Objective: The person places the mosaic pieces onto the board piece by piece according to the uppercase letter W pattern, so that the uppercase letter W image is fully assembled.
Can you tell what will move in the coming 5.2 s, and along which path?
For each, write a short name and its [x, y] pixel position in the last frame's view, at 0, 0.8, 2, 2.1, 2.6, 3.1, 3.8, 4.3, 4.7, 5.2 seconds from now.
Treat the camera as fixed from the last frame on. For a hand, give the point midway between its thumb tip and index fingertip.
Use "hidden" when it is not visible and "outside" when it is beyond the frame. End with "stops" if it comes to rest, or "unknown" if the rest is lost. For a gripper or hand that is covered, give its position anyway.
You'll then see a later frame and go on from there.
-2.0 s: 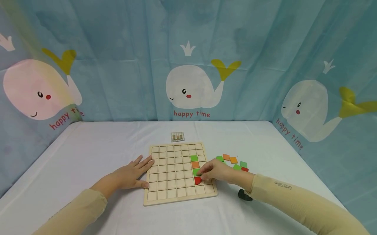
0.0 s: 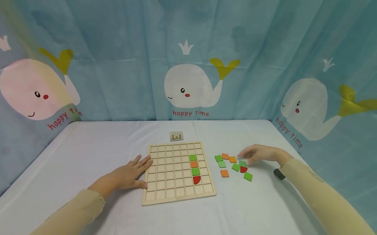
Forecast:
teal-green square tile: [243, 164] [243, 164] [241, 160] [240, 158] [232, 158] [219, 160] [206, 167] [195, 175] [190, 179] [189, 181]
right hand: [240, 162] [240, 165] [240, 163] [239, 162] [229, 160] [217, 162] [204, 170] [192, 179] [187, 182] [185, 184]

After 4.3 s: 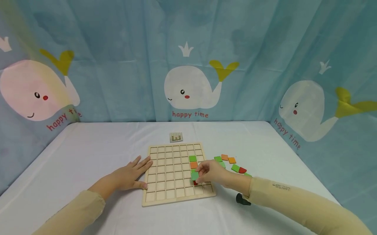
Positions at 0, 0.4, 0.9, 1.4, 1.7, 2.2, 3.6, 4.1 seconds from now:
teal-green square tile: [195, 176] [191, 179] [189, 181] stops
right hand: [192, 179] [187, 182] [185, 185] [185, 185] [186, 181] [199, 169] [227, 153] [231, 160]

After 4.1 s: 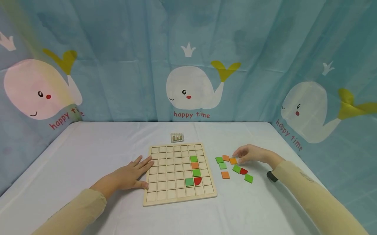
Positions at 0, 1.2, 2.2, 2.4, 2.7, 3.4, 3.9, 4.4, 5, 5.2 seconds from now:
yellow-orange square tile: [233, 161] [233, 161] [233, 156] [230, 154] [224, 155] [212, 157] [203, 163] [195, 170] [188, 180] [187, 180]
right hand: [232, 161] [232, 163] [231, 159] [229, 158] [223, 158] [211, 160] [202, 166] [193, 174] [186, 184] [185, 184]

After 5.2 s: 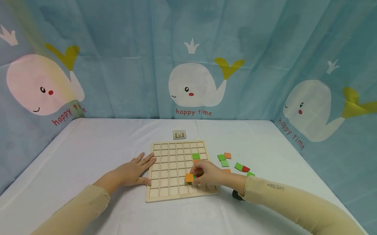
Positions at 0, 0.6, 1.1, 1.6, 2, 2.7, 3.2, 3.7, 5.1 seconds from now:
green square tile: [221, 157] [221, 157] [221, 157] [221, 157] [221, 157] [221, 157] [222, 158] [223, 157] [204, 156]
right hand: [187, 181] [181, 183] [180, 184] [195, 169] [210, 157] [218, 157] [218, 159] [219, 158] [201, 156]

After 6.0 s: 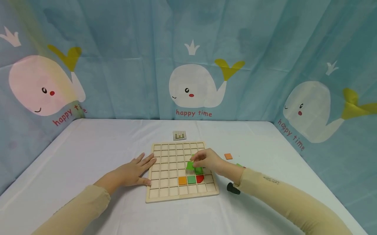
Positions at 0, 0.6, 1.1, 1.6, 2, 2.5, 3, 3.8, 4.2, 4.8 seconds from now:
green square tile: [191, 166] [185, 170] [182, 172] stops
right hand: [188, 165] [181, 169] [178, 171] [179, 168] [185, 164] [196, 159] [208, 151] [223, 151] [226, 155] [226, 158]

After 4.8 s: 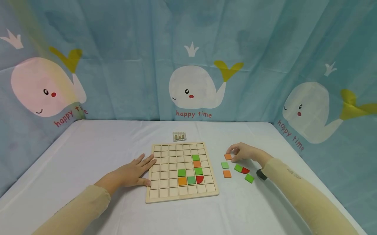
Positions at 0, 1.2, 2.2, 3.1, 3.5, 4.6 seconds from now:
orange square tile: [228, 157] [225, 151] [211, 152] [196, 156] [193, 158] [182, 164]
right hand: [226, 159] [222, 153] [208, 153] [193, 155] [189, 158] [178, 164]

